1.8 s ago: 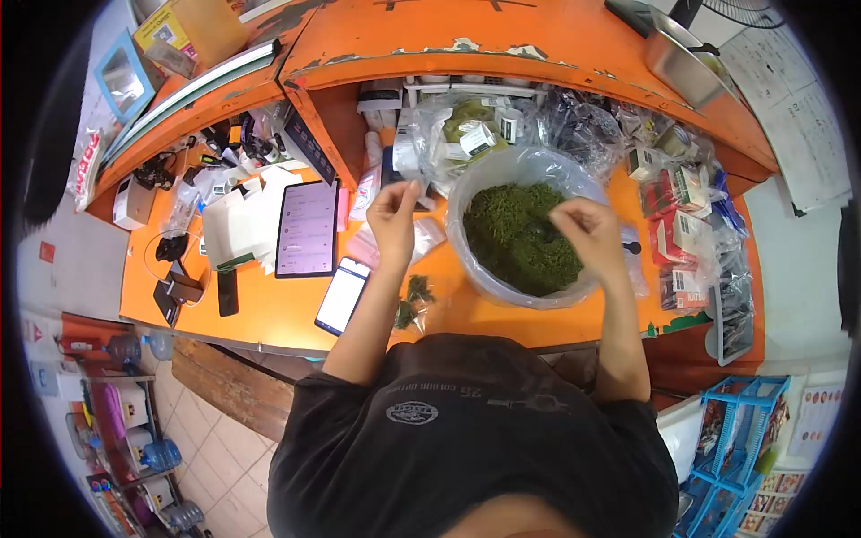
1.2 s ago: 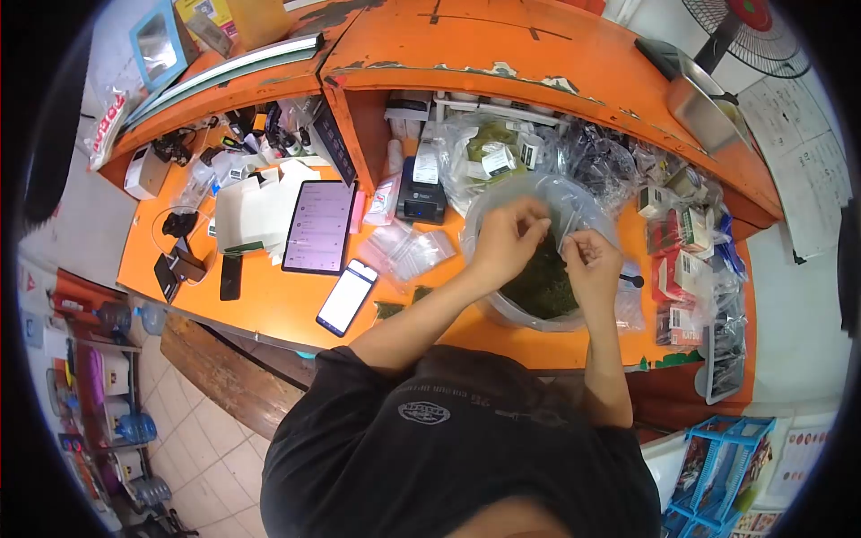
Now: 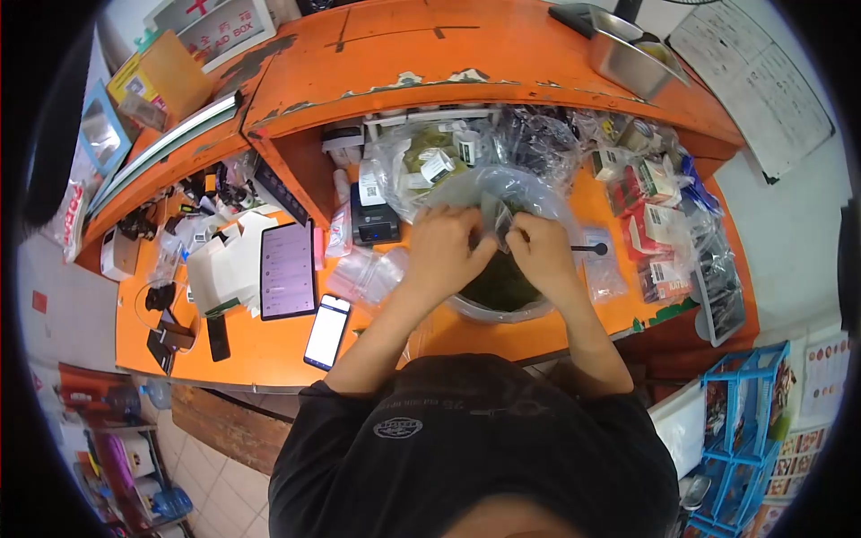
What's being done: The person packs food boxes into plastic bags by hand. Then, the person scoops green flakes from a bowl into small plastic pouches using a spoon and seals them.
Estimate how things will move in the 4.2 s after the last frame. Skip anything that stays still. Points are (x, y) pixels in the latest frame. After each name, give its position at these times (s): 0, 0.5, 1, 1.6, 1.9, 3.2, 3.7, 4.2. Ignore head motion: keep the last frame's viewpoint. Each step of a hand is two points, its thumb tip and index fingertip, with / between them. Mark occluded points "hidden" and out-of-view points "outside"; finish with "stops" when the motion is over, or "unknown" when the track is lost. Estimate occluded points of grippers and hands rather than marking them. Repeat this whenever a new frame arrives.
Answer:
black long-handled spoon: (572, 247) (572, 247) (540, 249) (519, 267) (514, 269) (556, 251) stops
small clear zip pouch: (495, 223) (492, 232) (453, 217) (431, 215) (435, 213) (480, 227) (492, 234) (494, 242)
left hand: (487, 241)/(474, 234) (500, 243)/(488, 208) (472, 224)/(443, 189) (453, 220)/(429, 186) (458, 217)/(436, 183) (492, 243)/(482, 209) (489, 247)/(495, 203) (488, 223)/(489, 215)
right hand: (514, 232)/(519, 240) (494, 245)/(496, 237) (536, 248)/(537, 241) (509, 268)/(499, 264) (507, 270)/(498, 267) (551, 248)/(548, 241) (513, 233)/(508, 232) (503, 228)/(503, 220)

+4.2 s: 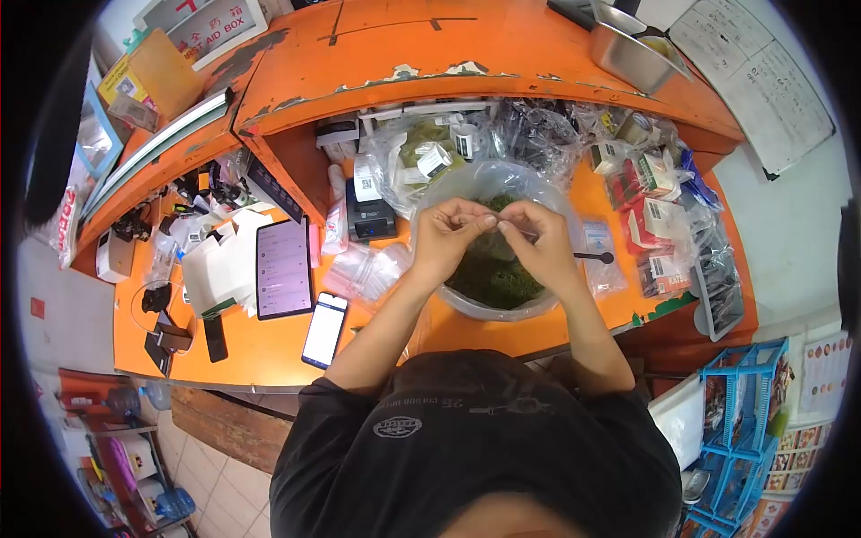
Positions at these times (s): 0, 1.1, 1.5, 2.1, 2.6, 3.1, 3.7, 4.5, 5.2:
black long-handled spoon: (565, 254) (565, 254) (565, 254) (565, 254) (565, 254) (565, 254) (565, 254) (547, 235) (526, 249)
small clear zip pouch: (494, 239) (406, 333) (406, 333) hidden hidden hidden hidden hidden hidden
small clear zip pouch: hidden (376, 266) (367, 210) (490, 213) (500, 237) (484, 229) (487, 228) (431, 207) (428, 209)
left hand: (488, 220)/(489, 212) (389, 273)/(387, 270) (367, 216)/(367, 218) (434, 200)/(429, 197) (494, 240)/(494, 256) (472, 242)/(454, 240) (497, 248)/(478, 210) (462, 210)/(431, 185) (456, 211)/(429, 188)
right hand: (503, 226)/(503, 217) (524, 219)/(525, 220) (512, 223)/(509, 223) (506, 223)/(508, 233) (493, 252)/(498, 255) (504, 234)/(513, 238) (498, 241)/(497, 228) (542, 237)/(537, 233) (518, 247)/(507, 243)

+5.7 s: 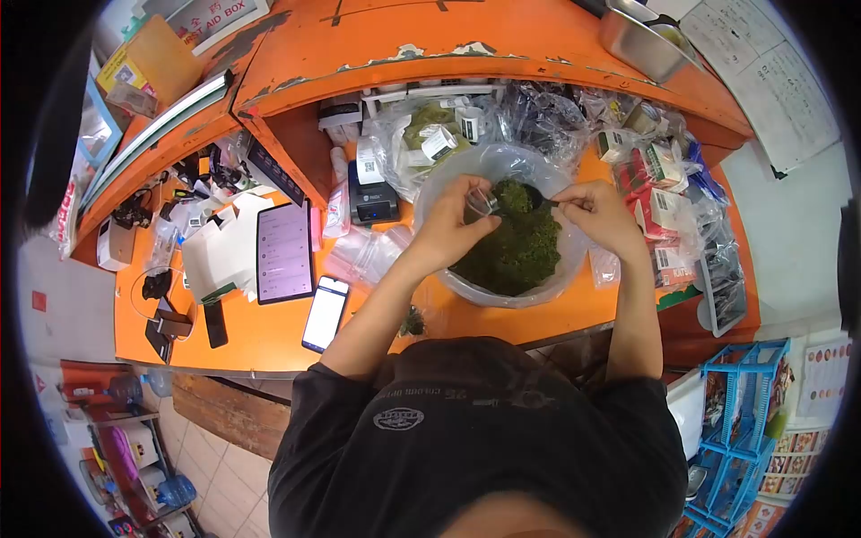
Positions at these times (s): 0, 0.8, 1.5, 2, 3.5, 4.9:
black long-handled spoon: (565, 204) (544, 218) (577, 242) stops
small clear zip pouch: (480, 208) (482, 225) (500, 204) (499, 226) (400, 313) hidden
small clear zip pouch: hidden hidden hidden hidden (377, 230) (514, 209)
left hand: (497, 222)/(486, 190) (502, 219)/(497, 189) (508, 230)/(494, 174) (489, 201)/(490, 194) (378, 225)/(377, 224) (491, 227)/(484, 224)
right hand: (564, 208)/(557, 204) (539, 220)/(539, 216) (514, 217)/(513, 214) (523, 209)/(521, 202) (540, 206)/(542, 209) (511, 225)/(520, 227)

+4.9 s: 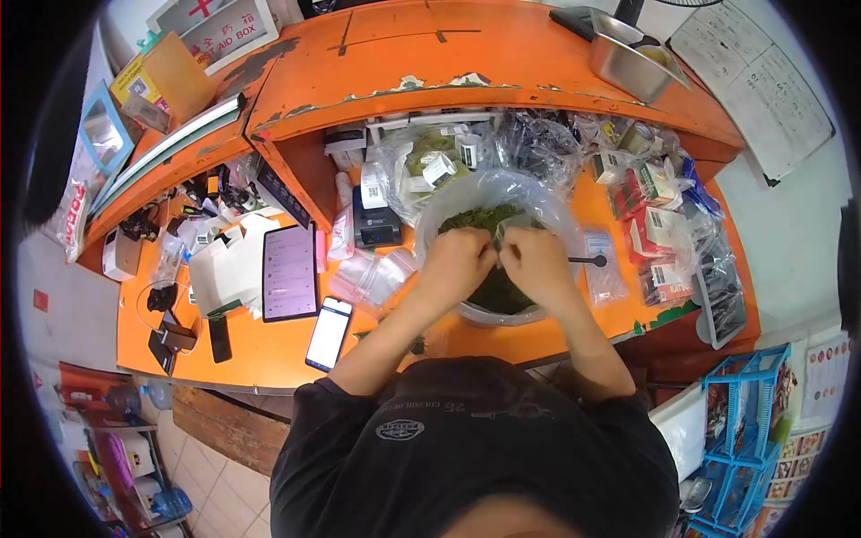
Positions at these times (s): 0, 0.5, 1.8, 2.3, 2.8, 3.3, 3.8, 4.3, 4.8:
black long-handled spoon: (568, 260) (568, 260) (541, 244) (520, 267) (534, 240) (553, 225) (543, 233) (558, 259) (558, 259)
small clear zip pouch: (509, 231) (494, 250) (441, 220) (441, 220) (444, 215) (493, 241) (484, 245) (498, 233) (492, 241)
left hand: (487, 249)/(481, 246) (513, 282)/(501, 217) (464, 222)/(434, 192) (463, 223)/(434, 194) (467, 223)/(450, 192) (509, 248)/(502, 221) (500, 245)/(494, 214) (506, 251)/(499, 206) (483, 227)/(482, 208)
right hand: (506, 246)/(515, 248) (508, 253)/(514, 256) (530, 247)/(524, 248) (507, 271)/(497, 270) (531, 246)/(520, 240) (550, 227)/(544, 217) (539, 236)/(535, 228) (512, 247)/(508, 238) (521, 235)/(516, 230)

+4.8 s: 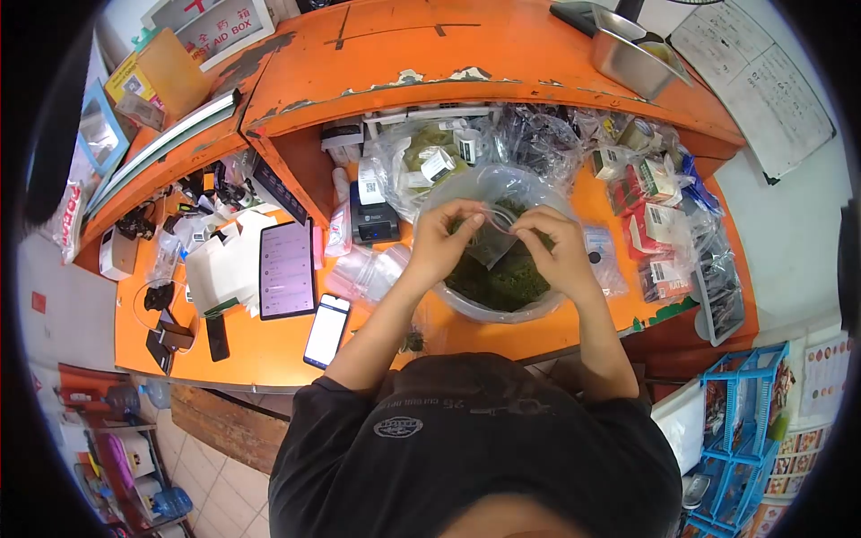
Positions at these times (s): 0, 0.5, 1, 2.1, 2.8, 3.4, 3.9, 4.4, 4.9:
black long-handled spoon: (552, 254) (552, 254) (552, 254) (552, 254) (552, 254) (552, 254) (552, 254) (537, 255) (513, 263)
small clear zip pouch: (492, 238) (493, 246) (372, 260) hidden hidden hidden hidden hidden hidden
small clear zip pouch: hidden hidden hidden (482, 225) (480, 229) (481, 239) (482, 231) (429, 215) (419, 215)
left hand: (483, 223)/(482, 205) (493, 225)/(493, 226) (369, 229)/(371, 233) (460, 227)/(464, 215) (479, 243)/(475, 257) (492, 267)/(479, 214) (496, 249)/(475, 207) (454, 220)/(424, 189) (445, 220)/(416, 188)
right hand: (522, 232)/(517, 227) (501, 229)/(505, 227) (534, 223)/(536, 228) (490, 235)/(489, 235) (487, 252)/(495, 253) (492, 243)/(495, 249) (492, 244)/(496, 242) (526, 257)/(530, 258) (499, 266)/(487, 265)

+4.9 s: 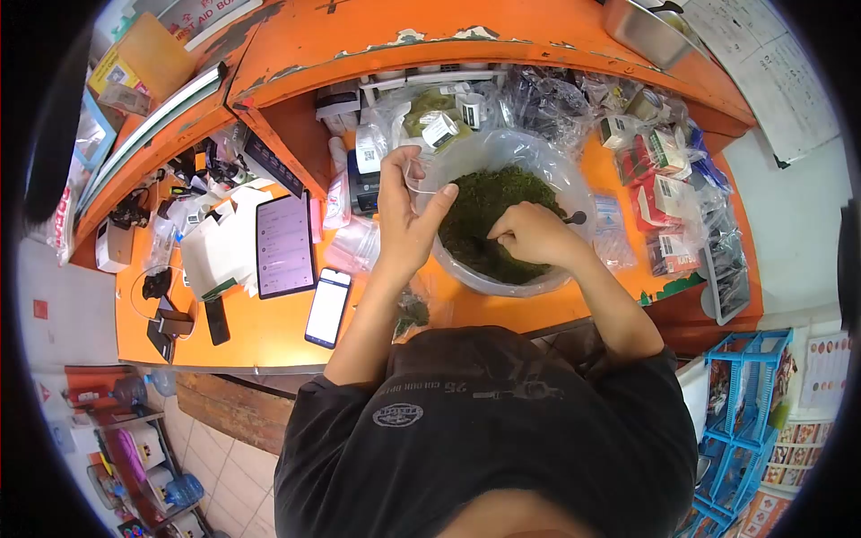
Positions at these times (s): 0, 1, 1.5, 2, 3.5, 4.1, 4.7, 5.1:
black long-handled spoon: (525, 234) (576, 195) (557, 204) (555, 228) stops
small clear zip pouch: (422, 183) (494, 205) (484, 208) (501, 200) (402, 299) (402, 299) hidden hidden
small clear zip pouch: hidden hidden hidden hidden hidden (404, 184) (503, 199) (497, 195)
left hand: (452, 188)/(420, 153) (513, 211)/(513, 183) (505, 204)/(501, 174) (518, 220)/(493, 168) (396, 220)/(396, 224) (405, 172)/(393, 181) (497, 200)/(475, 199) (500, 210)/(498, 229)
right hand: (508, 237)/(495, 235) (555, 196)/(551, 188) (543, 205)/(541, 199) (519, 210)/(515, 202) (540, 198)/(544, 203) (509, 207)/(509, 194) (505, 211)/(507, 215) (501, 219)/(505, 222)

